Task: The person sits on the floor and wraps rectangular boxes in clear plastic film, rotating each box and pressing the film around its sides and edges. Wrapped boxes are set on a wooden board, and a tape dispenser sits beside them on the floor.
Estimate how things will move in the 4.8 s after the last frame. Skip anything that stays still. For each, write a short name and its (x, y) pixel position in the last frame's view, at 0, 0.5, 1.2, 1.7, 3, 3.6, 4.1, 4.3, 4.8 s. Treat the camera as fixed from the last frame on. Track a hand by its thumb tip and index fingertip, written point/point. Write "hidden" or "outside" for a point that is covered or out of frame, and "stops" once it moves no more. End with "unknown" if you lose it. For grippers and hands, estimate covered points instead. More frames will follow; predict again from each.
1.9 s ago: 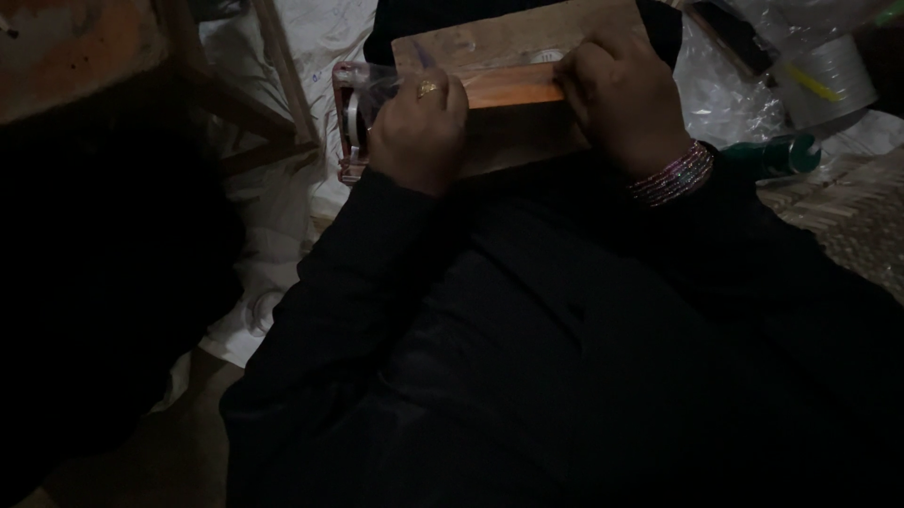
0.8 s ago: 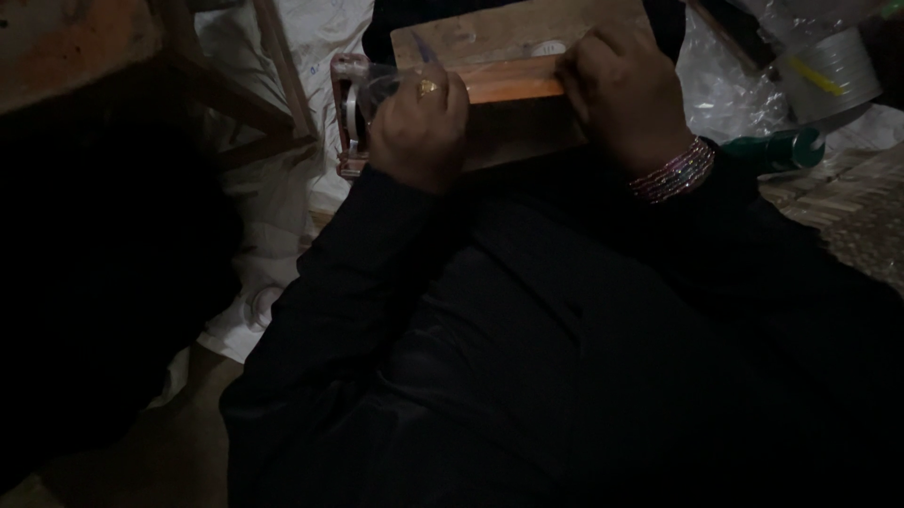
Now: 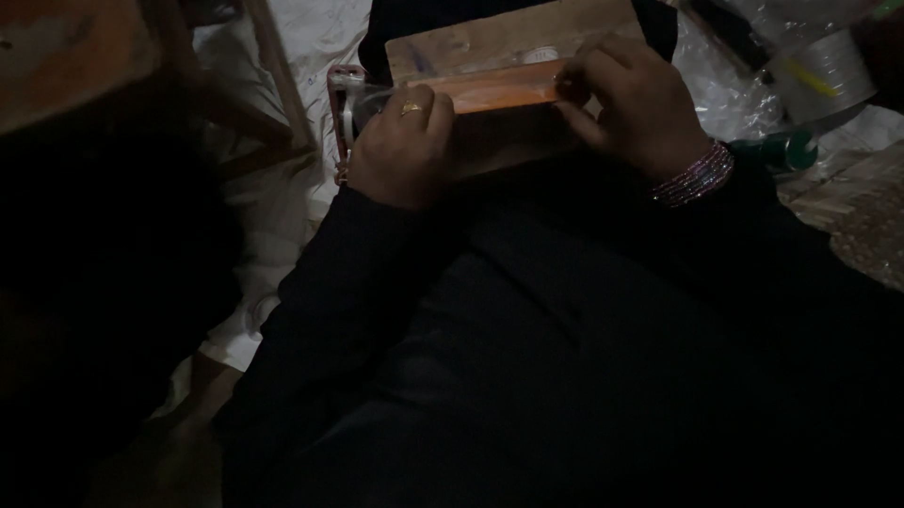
orange box in clear plastic film: (497, 99) (495, 100) (496, 100) (493, 103) (478, 95) (476, 82) (478, 92) (477, 89) (476, 82)
left hand: (442, 115)/(437, 100) (434, 121)/(435, 108) (438, 124)/(441, 108) (440, 123)/(440, 108) (375, 77)/(364, 81) (509, 128)/(518, 72) (414, 131)/(407, 64) (404, 137)/(388, 59) (460, 124)/(478, 64)
right hand: (559, 103)/(570, 83) (562, 105)/(565, 88) (557, 100)/(561, 97) (547, 101)/(545, 92) (524, 126)/(514, 113) (528, 124)/(523, 103) (525, 124)/(523, 112) (528, 128)/(525, 112) (539, 124)/(529, 102)

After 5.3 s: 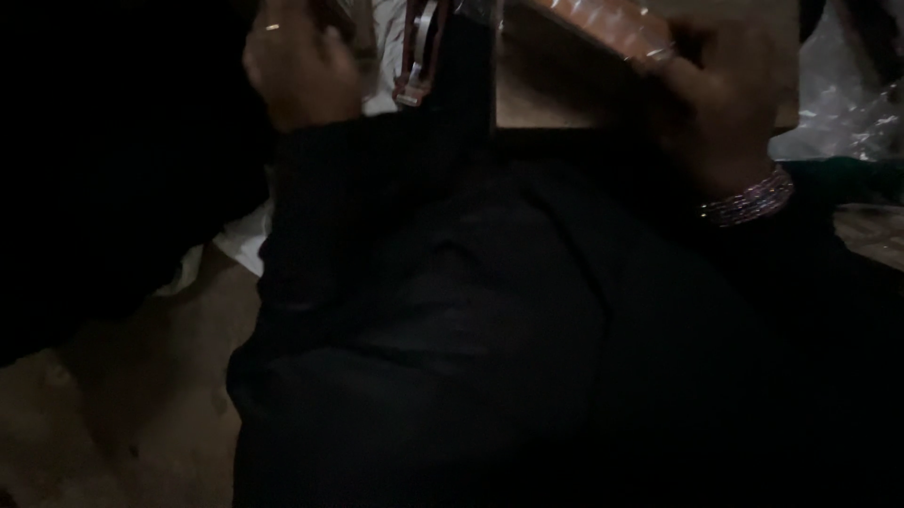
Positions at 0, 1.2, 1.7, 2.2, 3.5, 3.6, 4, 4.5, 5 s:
orange box in clear plastic film: (607, 27) (620, 46) (585, 27) (593, 14) (596, 5) (593, 3) (591, 2) outside outside
left hand: (341, 7)/outside (412, 110)/(408, 118) (389, 98)/(389, 103) (583, 61)/(571, 71) (604, 57)/(587, 55) (593, 64)/(568, 67) (617, 75)/(646, 15) (510, 35)/outside outside
right hand: (653, 81)/(654, 63) (657, 87)/(658, 71) (641, 89)/(641, 75) (620, 83)/(631, 66) (632, 74)/(640, 33) (632, 72)/(641, 31) (638, 73)/(644, 40) (631, 73)/(633, 26) (641, 74)/(645, 28)

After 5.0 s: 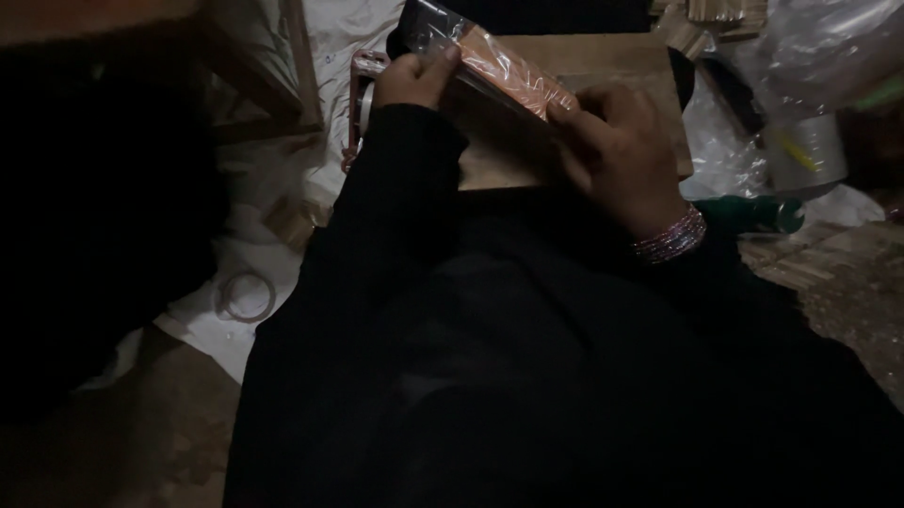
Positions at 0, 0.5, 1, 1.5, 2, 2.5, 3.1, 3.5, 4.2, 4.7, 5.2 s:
orange box in clear plastic film: (516, 79) (508, 71) (490, 64) (490, 69) (490, 94) (490, 98) (493, 82) (483, 63) (495, 65) stops
left hand: (459, 37)/(447, 67) (453, 36)/(453, 44) (421, 28)/(403, 17) (297, 59)/(239, 38) (346, 132)/(333, 131) (367, 120)/(364, 143) (357, 179)/(349, 191) (339, 183)/(332, 192) (482, 44)/(462, 68) (474, 65)/(462, 62) (479, 67)/(457, 69)
right hand: (558, 142)/(555, 106) (531, 111)/(556, 91) (502, 88)/(518, 74) (506, 89)/(519, 78) (500, 86)/(520, 88) (497, 89)/(517, 92) (496, 89)/(513, 77) (489, 86)/(508, 58) (483, 85)/(497, 14) (483, 87)/(492, 50) (484, 87)/(497, 63)

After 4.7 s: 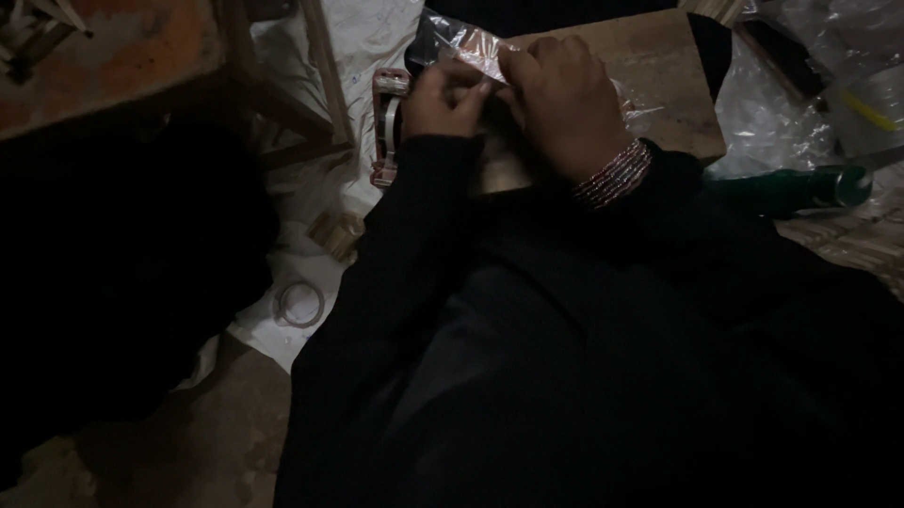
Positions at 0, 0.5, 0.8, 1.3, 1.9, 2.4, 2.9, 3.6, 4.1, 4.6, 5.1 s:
orange box in clear plastic film: (508, 72) (507, 72) (510, 70) (527, 85) (534, 82) (593, 105) (588, 116) (563, 102) (516, 89) (509, 90) (508, 88)
left hand: (491, 71)/(479, 69) (497, 72)/(476, 76) (482, 74)/(464, 46) (477, 93)/(485, 54) (289, 201)/(262, 179) (356, 154)/(345, 155) (388, 149)/(388, 170) (378, 189)/(373, 202) (376, 154)/(374, 164) (538, 123)/(524, 139) (542, 127)/(522, 144)
right hand: (501, 92)/(507, 54) (503, 91)/(514, 66) (503, 86)/(514, 59) (581, 129)/(592, 107) (612, 132)/(623, 122) (625, 133)/(630, 126) (616, 145)/(623, 137) (596, 148)/(609, 134) (559, 165)/(572, 146) (548, 168)/(559, 146) (552, 166)/(560, 113)

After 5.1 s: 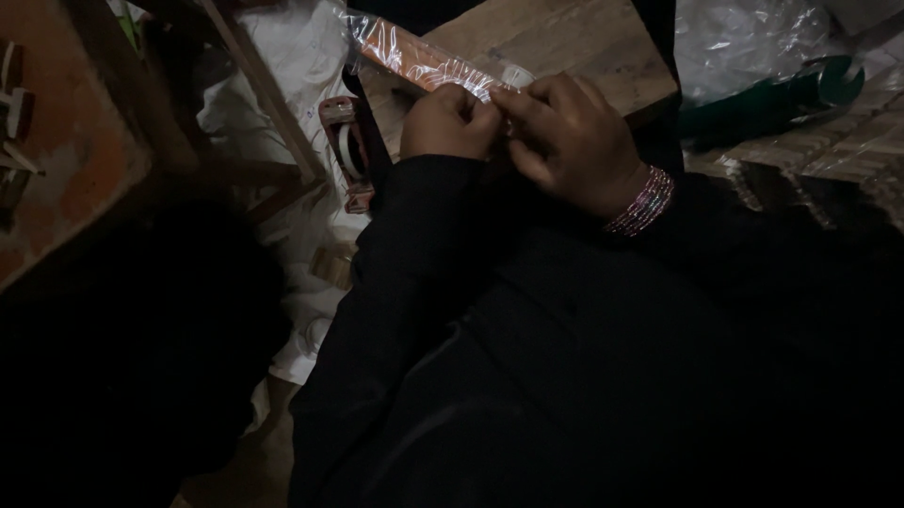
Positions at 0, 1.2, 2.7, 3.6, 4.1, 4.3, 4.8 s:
orange box in clear plastic film: (444, 75) (460, 53) (481, 68) (456, 134) (488, 84) (496, 72) (484, 79)
left hand: (492, 102)/(479, 125) (502, 125)/(476, 129) (132, 331)/(2, 328) (313, 78)/(304, 68) (447, 99)/(427, 86) (518, 103)/(446, 65) (381, 169)/(353, 114)
right hand: (512, 140)/(500, 86) (534, 103)/(536, 65) (503, 120)/(499, 11) (511, 149)/(479, 79) (502, 120)/(512, 77) (496, 124)/(499, 69) (511, 119)/(493, 61)

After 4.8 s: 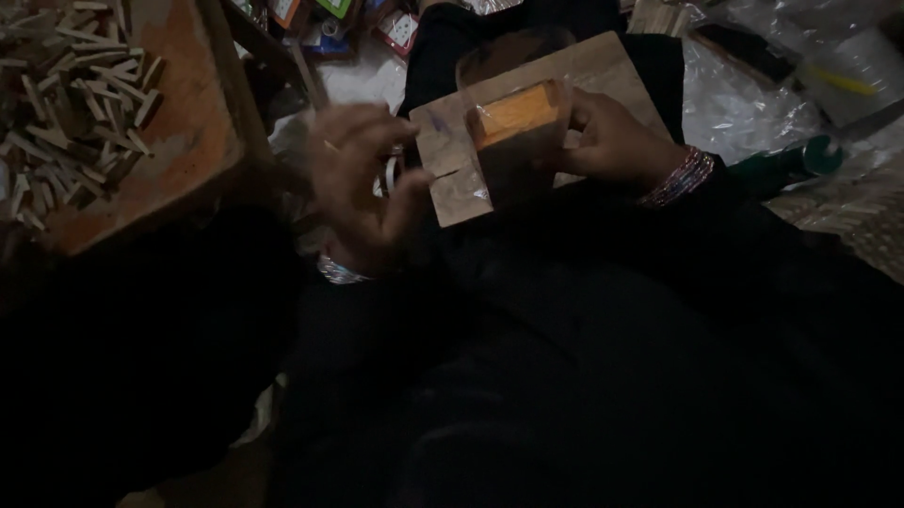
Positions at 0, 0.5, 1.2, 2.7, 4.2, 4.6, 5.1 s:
orange box in clear plastic film: (518, 130) (524, 130) (525, 122) (509, 146) (517, 164) (509, 175) (516, 173)
left hand: (438, 170)/(421, 131) (520, 207)/(484, 127) (547, 198)/(517, 115) (495, 70)/(476, 62) (501, 138)/(478, 143) (503, 144)/(483, 117) (509, 137)/(492, 133)
right hand: (537, 162)/(526, 117) (538, 161)/(519, 126) (553, 153)/(549, 63) (533, 172)/(501, 122) (517, 143)/(523, 135) (517, 151)/(516, 107) (525, 143)/(534, 138)

